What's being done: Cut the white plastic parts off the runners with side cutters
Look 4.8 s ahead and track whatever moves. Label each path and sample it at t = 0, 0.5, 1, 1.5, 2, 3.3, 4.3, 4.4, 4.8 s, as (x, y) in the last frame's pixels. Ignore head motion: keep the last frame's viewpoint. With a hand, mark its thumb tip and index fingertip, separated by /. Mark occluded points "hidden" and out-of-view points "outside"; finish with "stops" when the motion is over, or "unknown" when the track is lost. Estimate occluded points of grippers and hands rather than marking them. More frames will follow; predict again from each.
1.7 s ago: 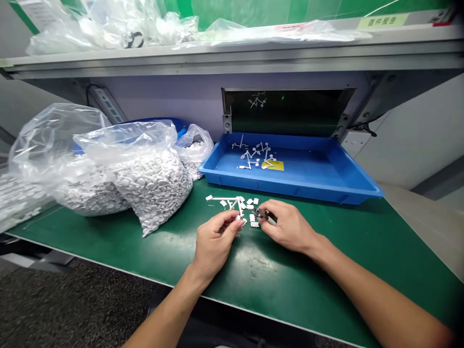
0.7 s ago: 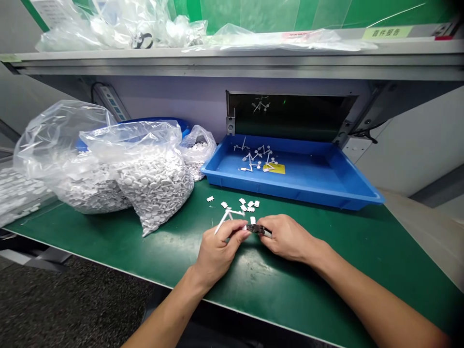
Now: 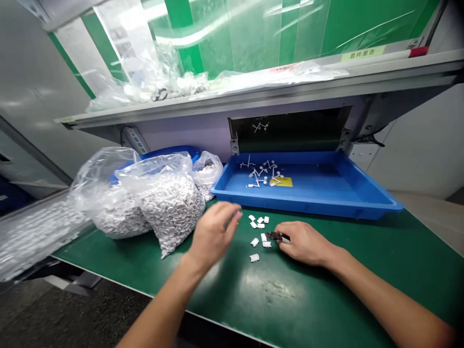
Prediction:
side cutters: (276, 236) (274, 234) (273, 234) (272, 230) (269, 231) (291, 220) (284, 222) (282, 221) (289, 215)
white plastic runner: (226, 225) (216, 220) (213, 204) (340, 160) hidden hidden hidden hidden hidden
white plastic runner: hidden hidden hidden hidden (259, 175) (264, 193) (276, 202) (271, 201) (258, 212)
left hand: (239, 213)/(242, 207) (214, 203)/(213, 197) (221, 215)/(216, 215) (326, 187)/(322, 178) (259, 178)/(257, 175) (267, 207)/(271, 210) (267, 220)/(277, 213) (266, 220)/(277, 214) (253, 228)/(255, 227)
right hand: (284, 241)/(284, 244) (284, 241)/(282, 242) (282, 240)/(283, 242) (280, 239)/(280, 236) (281, 240)/(280, 236) (284, 226)/(276, 205) (288, 225)/(286, 226) (289, 227)/(287, 229) (291, 221)/(295, 227)

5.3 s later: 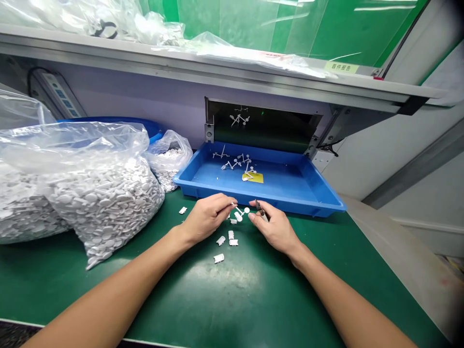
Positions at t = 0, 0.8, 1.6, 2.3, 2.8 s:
side cutters: (261, 211) (269, 210) (255, 219) (269, 205) (259, 209)
white plastic runner: (239, 211) (237, 195) (241, 196) (273, 196) (261, 212)
round white plastic part: hidden (238, 207) (243, 213) (248, 215) (55, 77)
left hand: (235, 208)/(240, 208) (242, 210)/(243, 207) (247, 217)/(249, 210) (251, 216)/(254, 209) (88, 108)/(98, 84)
right hand: (252, 216)/(249, 207) (257, 217)/(250, 206) (257, 225)/(255, 223) (258, 218)/(249, 203) (251, 223)/(246, 205)

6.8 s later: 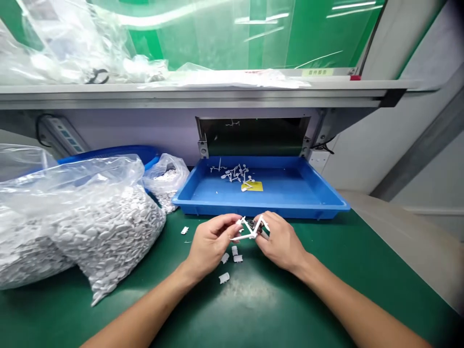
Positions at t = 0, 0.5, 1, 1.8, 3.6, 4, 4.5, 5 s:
side cutters: (255, 226) (255, 229) (253, 225) (191, 317) (428, 183) (277, 212) (292, 198) (275, 215)
white plastic runner: (251, 232) (251, 239) (242, 266) (185, 326) hidden hidden hidden hidden
white plastic runner: hidden hidden hidden hidden hidden (246, 172) (275, 193) (258, 205)
round white plastic part: (239, 222) (241, 226) (243, 224) outside hidden hidden hidden hidden
left hand: (241, 227)/(243, 221) (241, 230)/(246, 225) (243, 226)/(245, 222) outside (239, 206)/(240, 203) (250, 174)/(248, 173) (270, 195)/(268, 192) (256, 224)/(258, 223)
right hand: (260, 233)/(255, 231) (257, 235)/(253, 232) (261, 233)/(259, 238) (203, 320)/(199, 321) (405, 189)/(401, 174) (279, 215)/(271, 205) (281, 199)/(283, 185) (267, 219)/(270, 194)

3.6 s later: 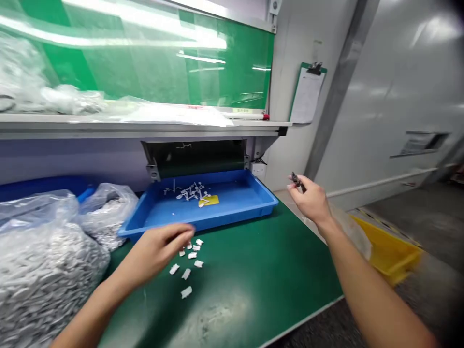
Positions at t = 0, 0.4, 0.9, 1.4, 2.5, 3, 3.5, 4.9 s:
side cutters: (297, 182) (226, 220) (235, 206) (223, 223) (216, 244) (217, 248) (219, 233) (214, 243)
white plastic runner: hidden (201, 192) (223, 206) (211, 219) (205, 228) (204, 234) (199, 241) (196, 229)
left hand: (191, 222)/(194, 220) (204, 193)/(202, 193) (217, 207)/(216, 205) (209, 234)/(213, 234) (199, 248)/(206, 243) (201, 250)/(208, 246) (188, 256)/(191, 256) (199, 245)/(203, 243)
right hand: (289, 187)/(288, 178) (228, 222)/(221, 216) (227, 209)/(228, 197) (217, 227)/(218, 207) (220, 246)/(215, 245) (224, 250)/(226, 252) (216, 240)/(214, 238) (219, 247)/(217, 248)

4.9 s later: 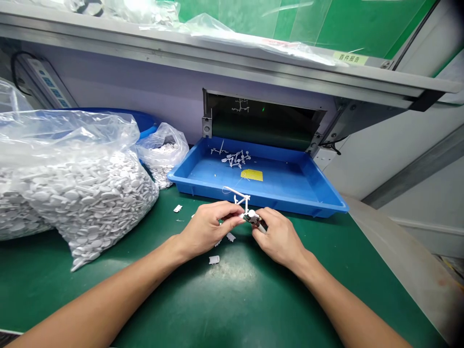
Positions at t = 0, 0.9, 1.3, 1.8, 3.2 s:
side cutters: (254, 220) (242, 223) (278, 201) (281, 204) (257, 222)
white plastic runner: (241, 198) (232, 219) (247, 208) (249, 214) (254, 232)
left hand: (242, 219)/(246, 218) (161, 123)/(161, 122) (202, 139)/(205, 141) (242, 212)/(241, 217) (243, 219)/(252, 214)
right hand: (259, 228)/(256, 227) (245, 226)/(238, 219) (264, 210)/(259, 210) (264, 212)/(260, 212) (260, 228)/(254, 227)

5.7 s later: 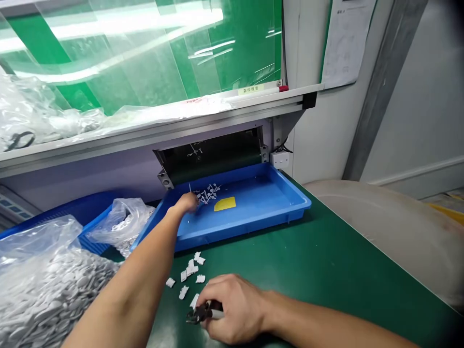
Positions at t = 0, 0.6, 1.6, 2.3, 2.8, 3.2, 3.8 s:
side cutters: (203, 312) (226, 255) (226, 272) (226, 250) (228, 252) (233, 240) (222, 268)
white plastic runner: (199, 198) (198, 244) (207, 255) (216, 253) (211, 285) (207, 279) (207, 287)
left hand: (209, 194)/(207, 195) (198, 274)/(204, 262) (202, 284)/(213, 268) (195, 304)/(204, 287) (208, 287)/(217, 283) (195, 277)/(203, 269) (200, 282)/(208, 272)
right hand: (206, 327)/(197, 316) (231, 262)/(225, 259) (231, 276)/(226, 279) (225, 259)/(223, 250) (220, 281)/(218, 277) (224, 265)/(217, 255) (227, 276)/(217, 272)

